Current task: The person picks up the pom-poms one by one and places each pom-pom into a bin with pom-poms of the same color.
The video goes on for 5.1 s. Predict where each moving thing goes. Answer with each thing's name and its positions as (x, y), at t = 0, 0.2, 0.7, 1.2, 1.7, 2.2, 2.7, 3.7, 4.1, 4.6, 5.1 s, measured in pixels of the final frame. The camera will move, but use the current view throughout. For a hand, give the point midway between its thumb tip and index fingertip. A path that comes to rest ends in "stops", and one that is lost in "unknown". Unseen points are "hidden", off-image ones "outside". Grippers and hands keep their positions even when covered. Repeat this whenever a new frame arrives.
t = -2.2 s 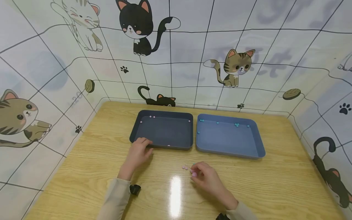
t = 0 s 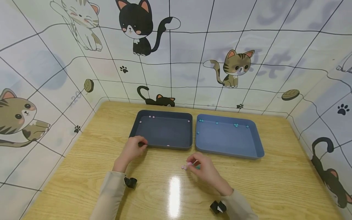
large pink pom-pom: (189, 164) (189, 162) (184, 151) (182, 143) (181, 139) (177, 135) (176, 131) (172, 125) (170, 122) (168, 118) (166, 116)
right hand: (190, 165) (189, 162) (186, 152) (185, 143) (183, 139) (180, 135) (178, 131) (174, 125) (172, 121) (170, 116) (168, 115)

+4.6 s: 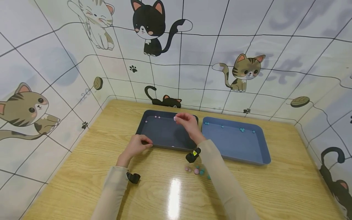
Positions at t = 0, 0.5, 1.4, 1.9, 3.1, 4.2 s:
large pink pom-pom: (175, 119) (173, 116) (164, 139) stops
right hand: (177, 117) (175, 116) (178, 114) (182, 118) (192, 141) (196, 163)

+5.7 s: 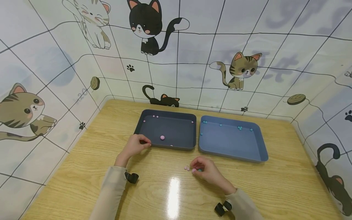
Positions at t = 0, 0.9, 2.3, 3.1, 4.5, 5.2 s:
large pink pom-pom: (194, 170) (194, 170) (187, 143) (182, 132) (175, 122) (174, 121)
right hand: (193, 170) (193, 170) (188, 143) (183, 131) (176, 121) (176, 119)

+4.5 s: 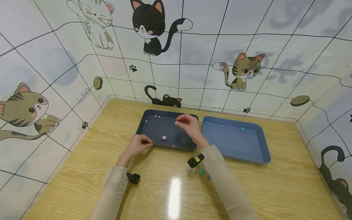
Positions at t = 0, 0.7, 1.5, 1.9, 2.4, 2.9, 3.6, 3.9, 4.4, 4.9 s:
large pink pom-pom: (177, 123) (176, 121) (162, 141) stops
left hand: (154, 145) (154, 145) (155, 145) (154, 145) (155, 144) (159, 143) (167, 145) (167, 145) (165, 144) (160, 145)
right hand: (178, 121) (178, 120) (182, 120) (188, 123) (193, 130) (201, 137) (208, 143) (209, 144) (206, 146) (205, 150)

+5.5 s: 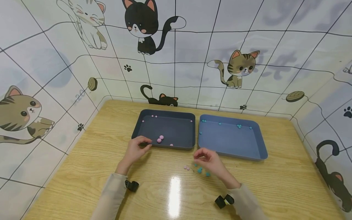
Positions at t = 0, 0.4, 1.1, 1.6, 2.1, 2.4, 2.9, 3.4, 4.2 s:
small pink pom-pom: (188, 168) (188, 168) (188, 168) (187, 168) (187, 168) (187, 167) (187, 164) (186, 155) (185, 137)
right hand: (197, 159) (192, 163) (188, 168) (188, 169) (188, 169) (188, 169) (187, 166) (187, 156) (187, 137)

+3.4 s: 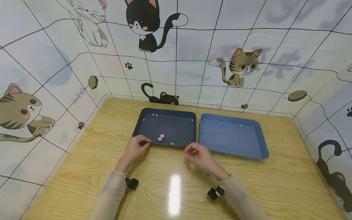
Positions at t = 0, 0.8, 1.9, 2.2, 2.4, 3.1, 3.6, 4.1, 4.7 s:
small pink pom-pom: (188, 155) (187, 137) (183, 126) (181, 124) (180, 123) (177, 121) (166, 133) stops
right hand: (188, 155) (188, 137) (184, 126) (182, 123) (182, 122) (179, 120) (180, 120) (183, 122) (185, 133)

